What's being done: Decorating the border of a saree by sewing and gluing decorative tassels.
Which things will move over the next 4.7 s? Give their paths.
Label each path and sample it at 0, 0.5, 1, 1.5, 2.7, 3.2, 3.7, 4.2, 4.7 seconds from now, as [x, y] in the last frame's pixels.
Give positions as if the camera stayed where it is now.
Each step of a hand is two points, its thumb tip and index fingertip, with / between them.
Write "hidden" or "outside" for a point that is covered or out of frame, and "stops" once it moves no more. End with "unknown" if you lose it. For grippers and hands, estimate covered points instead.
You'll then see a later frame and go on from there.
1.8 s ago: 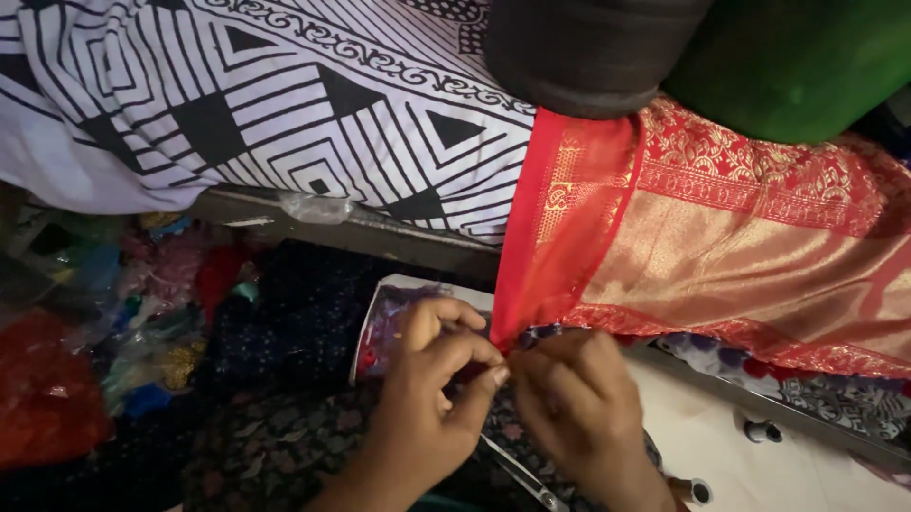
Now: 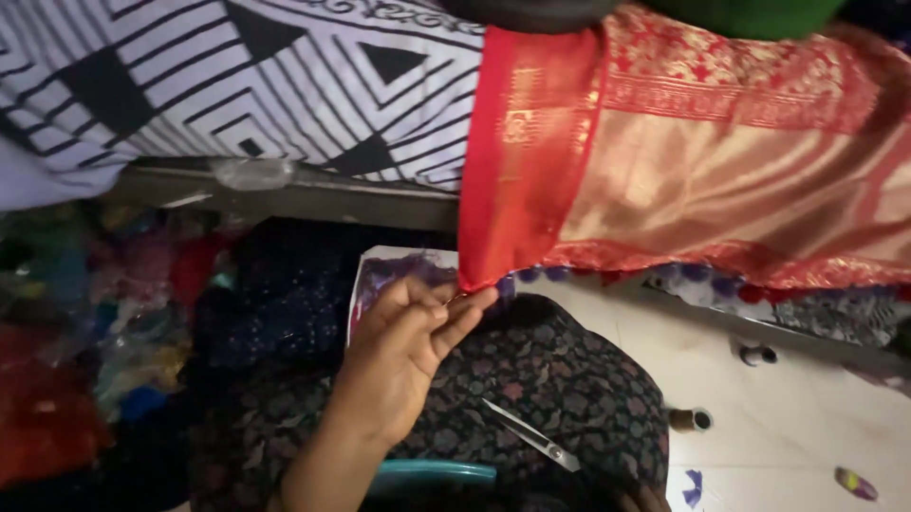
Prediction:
metal scissors with black handles: [559, 455] [558, 408] [558, 390] [616, 388] [558, 329] [590, 348] [545, 452] stops
red and gold saree: [662, 171] [652, 171] [665, 174] [652, 168] [635, 194] [635, 194] [635, 194] [635, 194] [630, 174]
red thread tuft: hidden hidden hidden hidden [481, 314] [459, 317] [467, 324] [497, 315] hidden
left hand: [438, 307]/[434, 312] [445, 299]/[446, 300] [439, 316]/[434, 321] [461, 265]/[457, 250] [474, 304]/[479, 300] [457, 303]/[461, 300] [458, 305]/[473, 307] [454, 290]/[444, 249] [452, 270]/[447, 273]

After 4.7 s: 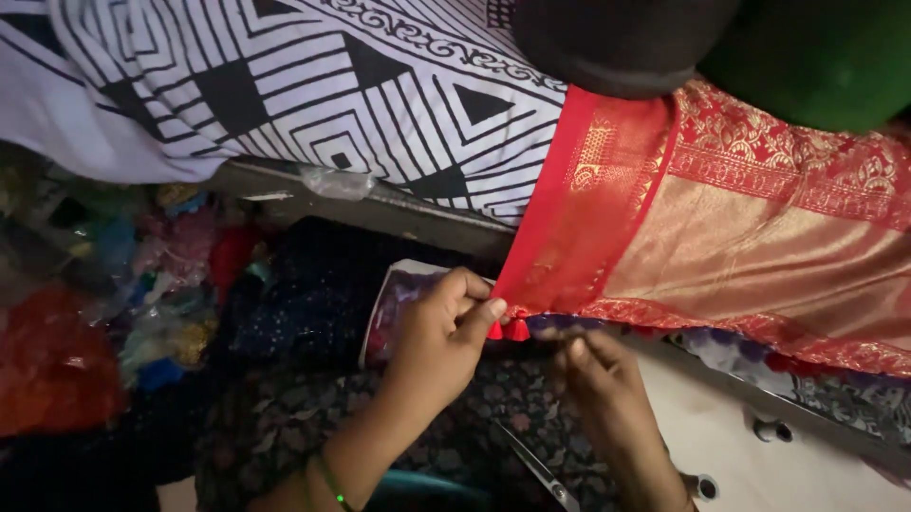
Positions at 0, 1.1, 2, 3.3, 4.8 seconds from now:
red and gold saree: [705, 235] [673, 300] stops
red thread tuft: hidden [565, 418] [564, 478] hidden hidden
red thread tuft: hidden hidden outside outside [454, 346]
left hand: [504, 303]/[497, 305] [481, 318]/[500, 323] [531, 448]/[554, 443] [526, 436]/[530, 424] [451, 349]/[430, 315]
right hand: [576, 343]/[559, 346] [585, 415]/[569, 398] [601, 490]/[595, 491] outside outside

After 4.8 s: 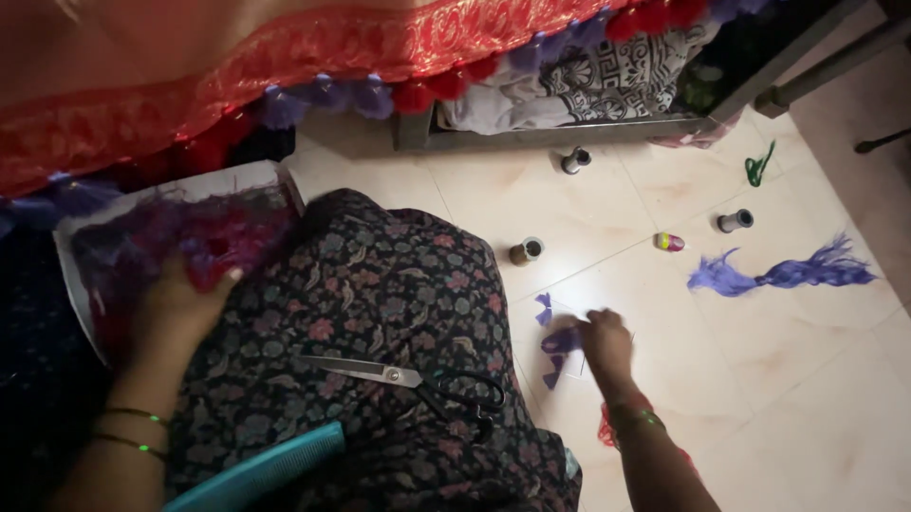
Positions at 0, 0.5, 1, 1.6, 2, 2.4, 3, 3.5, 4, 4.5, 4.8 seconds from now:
small purple thread tuft: [544, 307] [546, 310] [395, 352] [224, 267] [226, 276] [185, 299] [185, 299] [185, 299] hidden hidden hidden
small purple thread tuft: [552, 373] [552, 373] [552, 373] [552, 373] [552, 373] [552, 373] [529, 331] [398, 331] [214, 277] [228, 272] [228, 272]
short purple thread bundle: [561, 340] [561, 340] [561, 340] [561, 340] [561, 340] [561, 340] [561, 340] [561, 340] [536, 334] [391, 419] hidden
left hand: [235, 272]/[186, 250] [318, 274]/[296, 242] [454, 348]/[443, 330] [240, 276]/[229, 279] [261, 282]/[222, 252] [326, 298]/[307, 264] [457, 353]/[456, 339] [381, 343]/[384, 337] [235, 289]/[194, 272] [435, 311]/[445, 301] [481, 345]/[484, 330]
right hand: [581, 323]/[589, 324] [561, 312]/[561, 313] [476, 357]/[470, 335] [626, 328]/[628, 324] [556, 348]/[547, 336] [574, 321]/[571, 307] [533, 351]/[539, 346] [546, 322]/[546, 321] [548, 309]/[554, 301] [548, 313]/[540, 301] [508, 340]/[504, 342]

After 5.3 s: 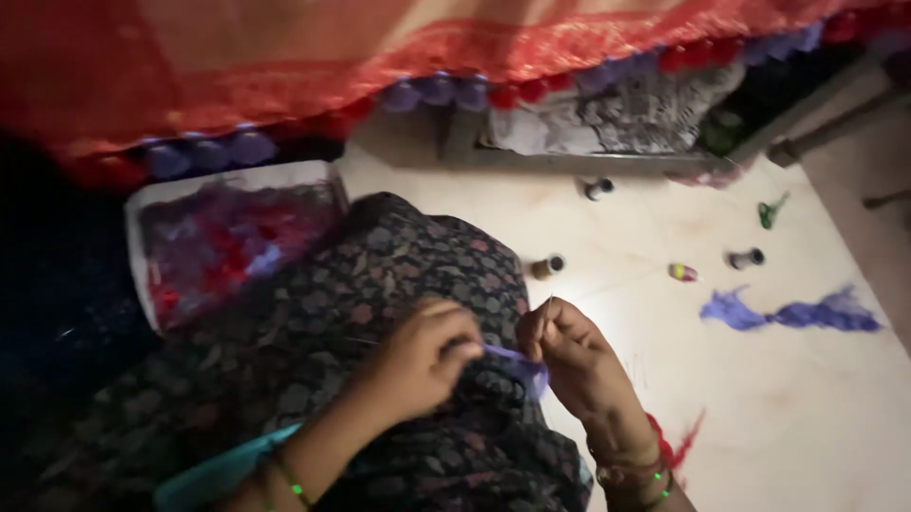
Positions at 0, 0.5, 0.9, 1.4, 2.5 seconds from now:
short purple thread bundle: hidden [465, 356] [422, 391] outside outside
left hand: [483, 355]/[472, 348] [437, 360]/[434, 365] [424, 359]/[423, 360] [346, 353]/[364, 359] [365, 376]/[382, 383]
right hand: [551, 327]/[541, 339] [586, 356]/[594, 353] [447, 374]/[442, 358] [423, 403]/[425, 391] [397, 373]/[391, 340]

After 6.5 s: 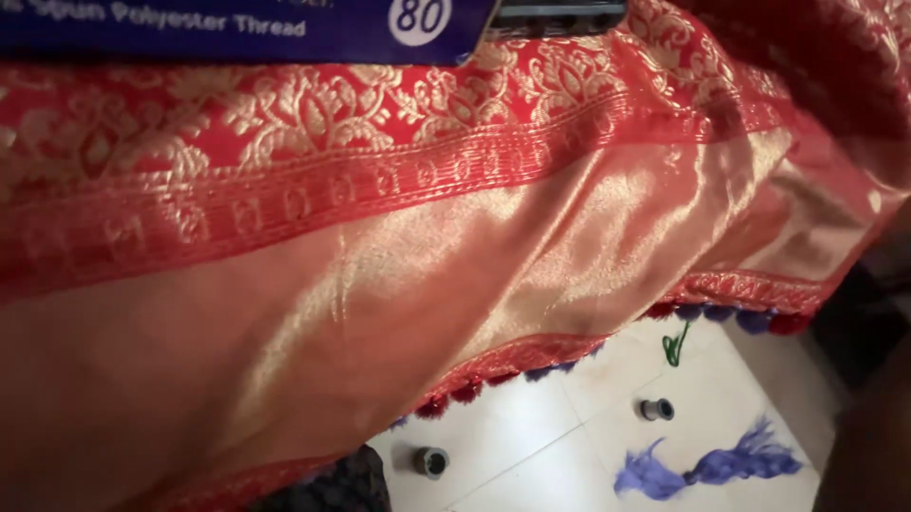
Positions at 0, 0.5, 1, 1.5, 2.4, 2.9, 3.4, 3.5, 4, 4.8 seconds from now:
small glue bottle with yellow base: hidden [596, 448] [549, 444] hidden hidden hidden hidden hidden hidden hidden
red and gold saree: [413, 242] [413, 242] [413, 242] [316, 190] [223, 214] [125, 263] outside stops

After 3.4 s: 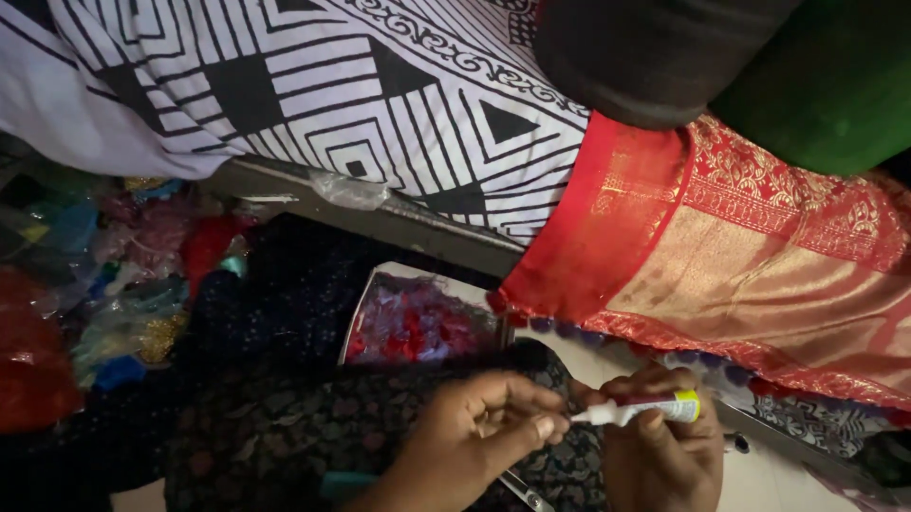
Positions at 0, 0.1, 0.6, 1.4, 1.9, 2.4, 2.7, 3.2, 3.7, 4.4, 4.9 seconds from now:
small glue bottle with yellow base: [643, 410] [639, 410] [593, 444] [613, 410] [626, 417] [618, 426] [606, 443] [617, 427] [617, 431] [619, 443] [481, 504]
left hand: [549, 431]/[560, 416] [554, 433]/[563, 421] [529, 422]/[523, 409] [485, 434]/[485, 441] [536, 433]/[545, 412] [546, 445]/[546, 434] [532, 431]/[531, 430] [512, 408]/[516, 428] [539, 446]/[552, 440] [547, 465]/[551, 456] [478, 448]/[496, 449]
right hand: [658, 414]/[649, 396] [655, 414]/[646, 395] [600, 447]/[609, 420] [632, 420]/[619, 389] [643, 419]/[629, 399] [631, 426]/[621, 408] [613, 449]/[617, 429] [635, 441]/[624, 410] [631, 429]/[625, 413] [620, 454]/[620, 433] outside/[655, 501]

